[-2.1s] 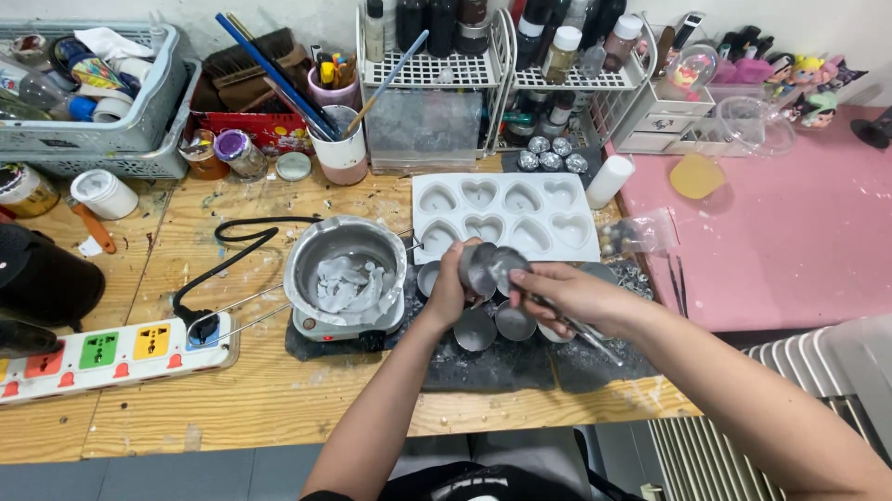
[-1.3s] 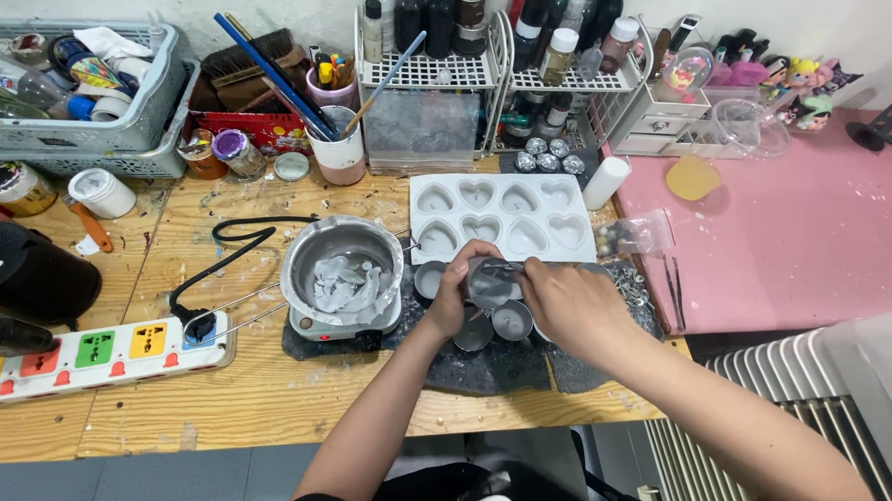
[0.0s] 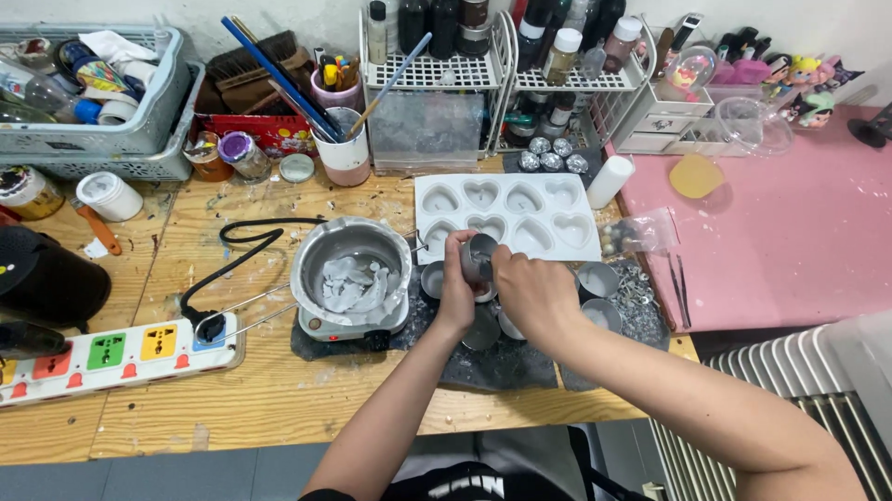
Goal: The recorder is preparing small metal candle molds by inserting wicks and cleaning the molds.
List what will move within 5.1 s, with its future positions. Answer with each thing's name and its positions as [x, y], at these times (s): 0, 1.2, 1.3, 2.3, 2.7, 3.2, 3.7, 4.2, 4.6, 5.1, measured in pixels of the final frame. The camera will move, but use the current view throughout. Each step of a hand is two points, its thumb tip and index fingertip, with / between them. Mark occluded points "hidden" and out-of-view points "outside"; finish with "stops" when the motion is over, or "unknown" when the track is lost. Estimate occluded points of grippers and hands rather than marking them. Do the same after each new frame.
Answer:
metal spoon: [486, 253] [486, 261] [484, 266] [488, 277] [501, 271] [386, 237] [501, 235] [492, 263] [485, 269] [496, 265]
small round metal candle tin: [477, 260] [474, 265] [473, 270] [481, 278] [472, 269] [475, 269] [477, 269] stops
left hand: [452, 242]/[478, 241] [452, 250]/[478, 245] [448, 249]/[476, 249] [459, 251]/[488, 266] [444, 249]/[476, 255] [473, 260]/[488, 263] [451, 246]/[489, 247] [455, 248]/[487, 251] [452, 254]/[484, 264] [462, 252]/[488, 253]
right hand: [512, 273]/[514, 272] [506, 275]/[511, 271] [504, 275]/[510, 273] [506, 300]/[505, 299] [496, 280]/[511, 309] [384, 277]/[421, 247] [511, 245]/[520, 235] [526, 270]/[526, 267] [514, 273]/[514, 266] [526, 269]/[528, 265]

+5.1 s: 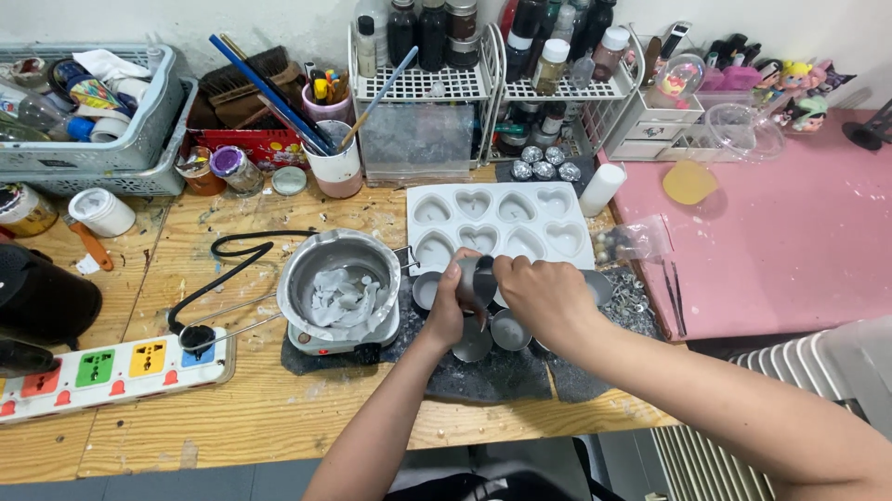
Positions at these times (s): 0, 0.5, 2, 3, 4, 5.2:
metal spoon: [488, 276] [488, 272] [490, 291] [484, 285] [491, 290] [372, 246]
left hand: [454, 263]/[481, 263] [444, 255]/[479, 264] [462, 263]/[491, 291] [464, 261]/[477, 305] [448, 260]/[480, 284] [459, 265]/[473, 291]
right hand: [519, 279]/[520, 275] [521, 280]/[524, 276] [519, 313]/[516, 308] [519, 282]/[524, 282] [480, 290]/[500, 318] [359, 265]/[408, 248]

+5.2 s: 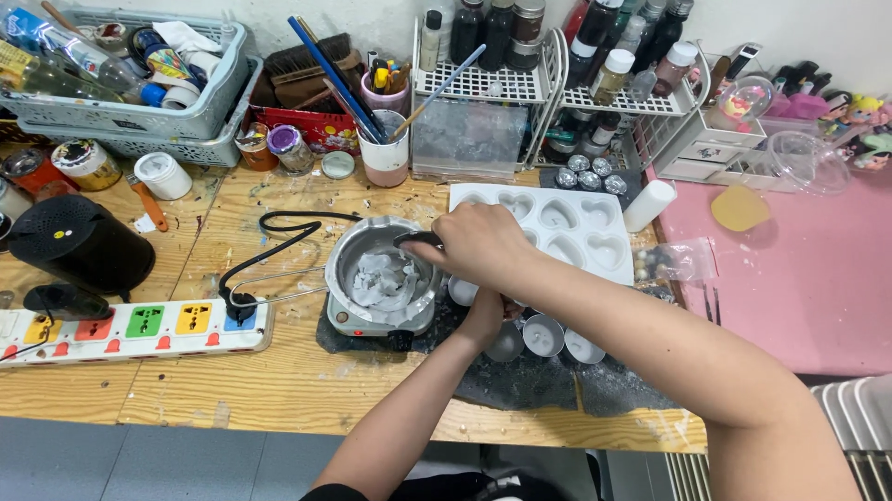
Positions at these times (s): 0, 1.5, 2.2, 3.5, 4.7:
metal spoon: [422, 239] [510, 251] [536, 296] [545, 299] [538, 296]
left hand: [499, 268]/[510, 295] [494, 262]/[533, 278] [503, 263]/[534, 290] [515, 267]/[536, 302] [486, 261]/[516, 281]
right hand: [409, 256]/[456, 245] [533, 262]/[522, 244] [568, 309]/[573, 308] [566, 315]/[578, 309] [527, 290]/[549, 323]

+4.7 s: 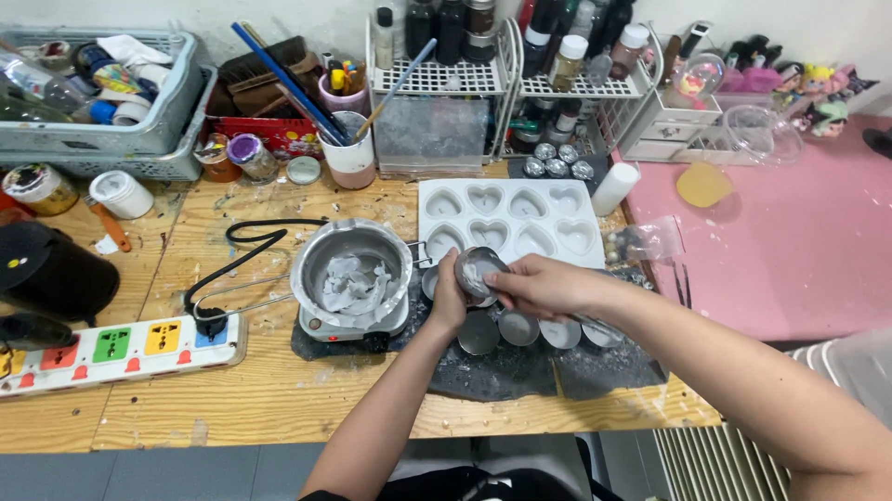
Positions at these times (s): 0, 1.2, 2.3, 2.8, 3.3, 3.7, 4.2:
metal spoon: [500, 283] [480, 240] [447, 332] [440, 305] [533, 260] [519, 256] [498, 250]
small round metal candle tin: [475, 273] [462, 265] [428, 328] [443, 329] stops
small round metal candle tin: [432, 283] [432, 283] [432, 283] [432, 283] [501, 220] [479, 245] [481, 258]
left hand: [453, 252]/[484, 269] [479, 271]/[461, 240] [429, 376]/[418, 340] [475, 373]/[477, 354] [479, 236]/[503, 245] [450, 229]/[484, 230] [455, 237]/[484, 242]
right hand: [489, 278]/[513, 308] [459, 258]/[473, 250] [463, 338]/[444, 320] [457, 303]/[447, 292] [533, 260]/[516, 236] [523, 271]/[523, 255] [510, 257]/[515, 250]

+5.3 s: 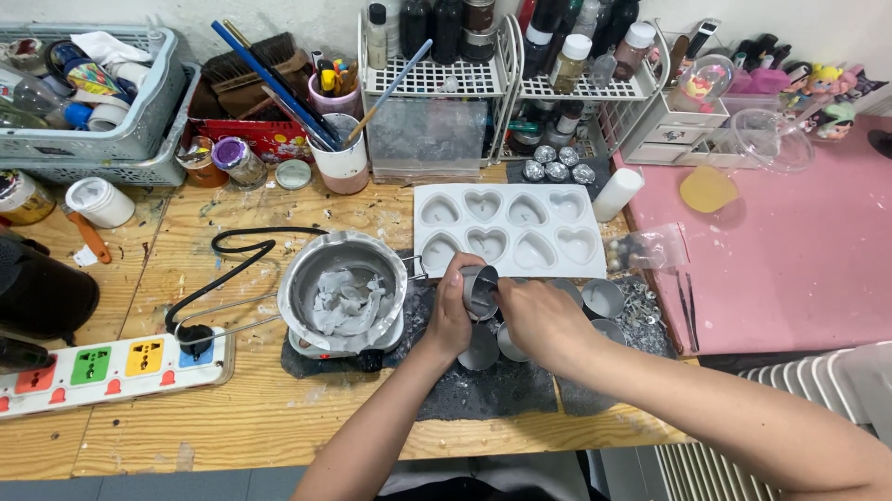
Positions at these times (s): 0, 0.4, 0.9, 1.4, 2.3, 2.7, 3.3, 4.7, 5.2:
metal spoon: [489, 284] [491, 287] [494, 304] [504, 298] [442, 239] [485, 282] [493, 300] [485, 269] [397, 247]
left hand: [456, 272]/[483, 269] [464, 263]/[497, 284] [478, 274]/[496, 297] [462, 266]/[489, 279] [452, 262]/[486, 276] [451, 264]/[486, 274] [464, 280]/[489, 294] [450, 263]/[483, 268] [469, 270]/[499, 293]
right hand: [507, 304]/[515, 301] [524, 315]/[517, 298] [527, 328]/[519, 317] [500, 308]/[520, 321] [456, 249]/[478, 240] [525, 293]/[528, 292] [532, 319]/[524, 303] [478, 270]/[496, 302] [398, 267]/[417, 247]

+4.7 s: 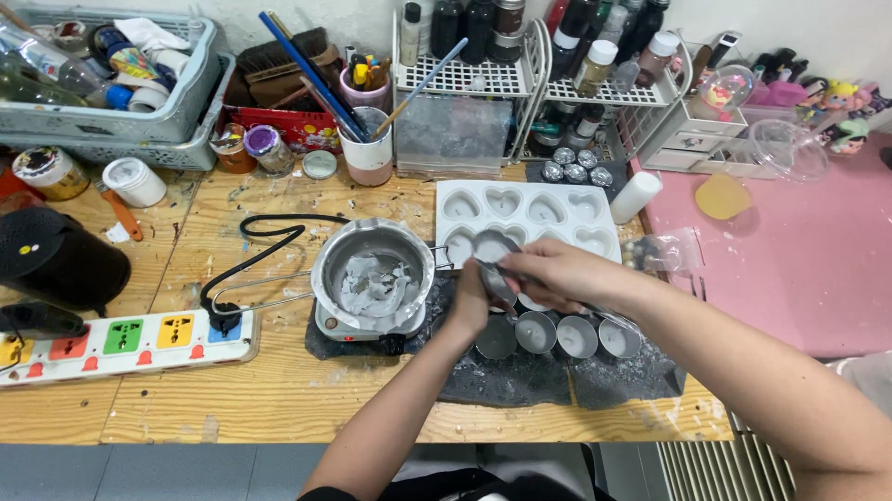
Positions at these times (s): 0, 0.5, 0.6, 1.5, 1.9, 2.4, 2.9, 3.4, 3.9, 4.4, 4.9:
metal spoon: [511, 259] [429, 233] [456, 217] [531, 267] [507, 277] [514, 288] [523, 297] [519, 297] [527, 291] [419, 246] [521, 278]
small round metal candle tin: [496, 285] [509, 293] [500, 287] [496, 273] [501, 285] [505, 294] [513, 294] [508, 295] [493, 280] [498, 281] [503, 283]
left hand: [472, 255]/[504, 262] [490, 263]/[519, 287] [476, 258]/[516, 280] [467, 251]/[498, 262] [481, 255]/[511, 272] [491, 266]/[513, 281] [498, 274]/[519, 287] [494, 271]/[522, 290] [471, 260]/[502, 263] [487, 266]/[506, 288] [477, 250]/[515, 273]
right hand: [505, 259]/[521, 291] [430, 252]/[447, 234] [465, 231]/[480, 225] [549, 281]/[548, 272] [539, 286]/[542, 285] [544, 305]/[539, 300] [520, 311]/[537, 320] [512, 307]/[524, 327] [522, 282]/[529, 312] [412, 272]/[438, 245] [574, 291]/[548, 267]

